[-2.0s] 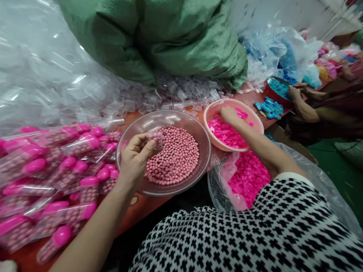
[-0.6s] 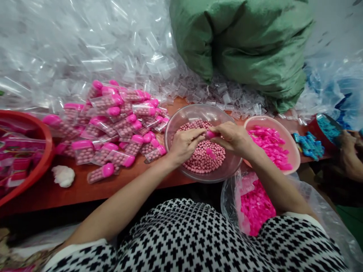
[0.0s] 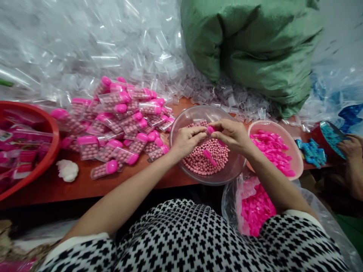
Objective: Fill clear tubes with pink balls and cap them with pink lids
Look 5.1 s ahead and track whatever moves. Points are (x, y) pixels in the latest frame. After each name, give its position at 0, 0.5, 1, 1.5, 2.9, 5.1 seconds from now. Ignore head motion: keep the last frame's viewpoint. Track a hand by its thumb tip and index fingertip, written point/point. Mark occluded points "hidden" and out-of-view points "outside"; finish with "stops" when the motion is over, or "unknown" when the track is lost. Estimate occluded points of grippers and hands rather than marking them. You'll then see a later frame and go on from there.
clear tube of pink balls: (204, 134) (202, 134) (208, 132) (211, 139) hidden hidden
left hand: (207, 134)/(211, 132) (204, 133)/(208, 132) (209, 130)/(209, 125) (208, 133)/(212, 129) (211, 131)/(212, 129) (210, 127)/(207, 131)
right hand: (209, 136)/(207, 131) (206, 134)/(205, 131) (230, 124)/(221, 120) (210, 123)/(204, 129) (211, 134)/(211, 126) unknown

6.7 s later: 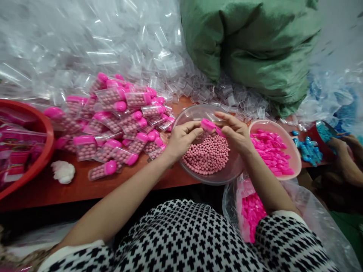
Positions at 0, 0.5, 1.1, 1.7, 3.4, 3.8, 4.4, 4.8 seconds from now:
pink flip lid: (209, 125) (214, 138) (193, 99) hidden hidden hidden hidden hidden
clear tube of pink balls: (204, 134) (211, 146) (186, 108) hidden hidden hidden hidden hidden
clear tube of pink balls: hidden hidden (208, 128) (201, 126) (211, 128) (203, 129) (210, 134) (208, 137)
left hand: (205, 130)/(207, 126) (210, 141)/(213, 136) (188, 105)/(189, 97) (163, 92)/(156, 77) (216, 132)/(215, 127) (212, 132)/(208, 126) (215, 141)/(213, 135) (209, 143)/(212, 136)
right hand: (218, 133)/(212, 119) (218, 134)/(209, 139) (228, 110)/(217, 114) (202, 126)/(205, 123) (260, 137)/(256, 136) (253, 135)/(256, 140) (215, 140)/(208, 132) (212, 143)/(215, 139)

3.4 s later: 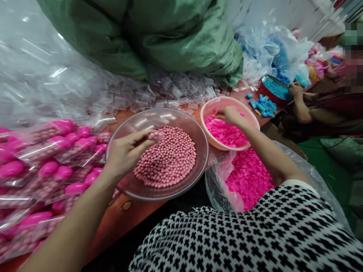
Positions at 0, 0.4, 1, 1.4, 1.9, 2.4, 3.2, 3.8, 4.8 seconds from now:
clear tube of pink balls: (156, 137) (147, 141) (154, 146) (157, 147) (144, 144) (147, 149) (146, 147) (143, 147) (112, 140)
pink flip lid: hidden hidden (164, 137) (167, 141) (171, 136) (156, 134) hidden hidden (141, 157)
left hand: (159, 140)/(160, 133) (154, 142)/(153, 135) (156, 154)/(159, 144) (156, 156)/(161, 144) (143, 145)/(146, 141) (146, 151)/(150, 143) (146, 149)/(150, 144) (140, 149)/(142, 141) (115, 137)/(110, 131)
right hand: (218, 116)/(215, 116) (212, 117)/(216, 120) (158, 151)/(149, 145) (163, 153)/(165, 147) (161, 131)/(162, 132) (150, 128)/(159, 129) (149, 148)/(148, 148) (154, 149)/(147, 146) (143, 161)/(144, 159)

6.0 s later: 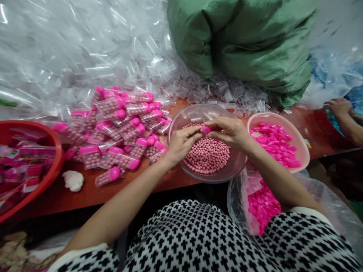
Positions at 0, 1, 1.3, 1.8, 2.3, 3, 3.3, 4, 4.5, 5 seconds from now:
clear tube of pink balls: (201, 134) (203, 134) (207, 144) (203, 144) (122, 105) (139, 96) (133, 102) stops
pink flip lid: (206, 130) (211, 128) (210, 137) (205, 138) (134, 101) (151, 95) (144, 101) stops
clear plastic tube: hidden hidden hidden hidden hidden hidden hidden (185, 148) (189, 149) (200, 130)
left hand: (204, 135)/(207, 127) (204, 133)/(204, 127) (204, 140)/(208, 135) (201, 138)/(208, 135) (132, 102)/(131, 97) (155, 101)/(153, 91) (185, 114)/(189, 105) (195, 124)/(199, 120) (188, 149)/(187, 152) (205, 136)/(201, 128)
right hand: (207, 135)/(202, 129) (224, 132)/(213, 126) (212, 132)/(204, 139) (202, 133)/(197, 139) (219, 109)/(223, 96) (213, 107)/(214, 106) (222, 100)/(221, 96) unknown

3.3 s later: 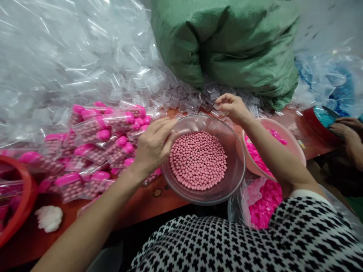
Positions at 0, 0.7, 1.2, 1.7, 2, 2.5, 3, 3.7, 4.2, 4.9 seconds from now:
clear plastic tube: hidden (180, 165) (185, 165) (194, 147) (198, 143) (194, 138) (194, 139) (195, 140) (193, 147) (192, 148)
clear plastic tube: hidden (201, 153) (201, 153) (201, 153) (201, 153) (201, 153) (206, 150) (202, 139) (204, 141) (202, 143)
clear plastic tube: hidden hidden (211, 135) (210, 141) (207, 143) (197, 135) (197, 136) (196, 138) (197, 141) (196, 142)
left hand: (177, 132)/(180, 122) (189, 138)/(194, 133) (184, 164)/(183, 166) (201, 152)/(196, 143) (202, 147)/(202, 140) (203, 143)/(198, 136) (203, 159)/(204, 149) (210, 151)/(199, 134) (212, 153)/(201, 137) (212, 152)/(200, 133)

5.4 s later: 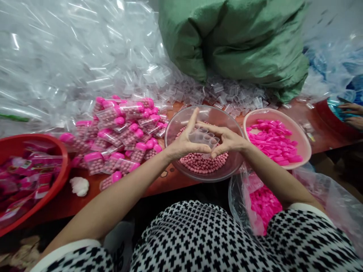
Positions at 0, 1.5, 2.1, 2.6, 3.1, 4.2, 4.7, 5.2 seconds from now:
clear plastic tube: (195, 137) (197, 131) (192, 132) (193, 126) (206, 128) (201, 129) (203, 129) (197, 127)
clear plastic tube: (206, 139) (201, 133) (199, 131) (203, 128) hidden hidden hidden hidden
clear plastic tube: (201, 138) (199, 132) (196, 132) (198, 127) hidden hidden hidden hidden
clear plastic tube: (213, 141) hidden (203, 131) (204, 132) hidden hidden hidden hidden
left hand: (212, 148)/(202, 109) (195, 143)/(196, 133) (191, 139)/(191, 133) (201, 128)/(193, 126) (209, 134)/(205, 127) (204, 133)/(204, 125) (203, 133)/(204, 126) (202, 129)/(200, 123)

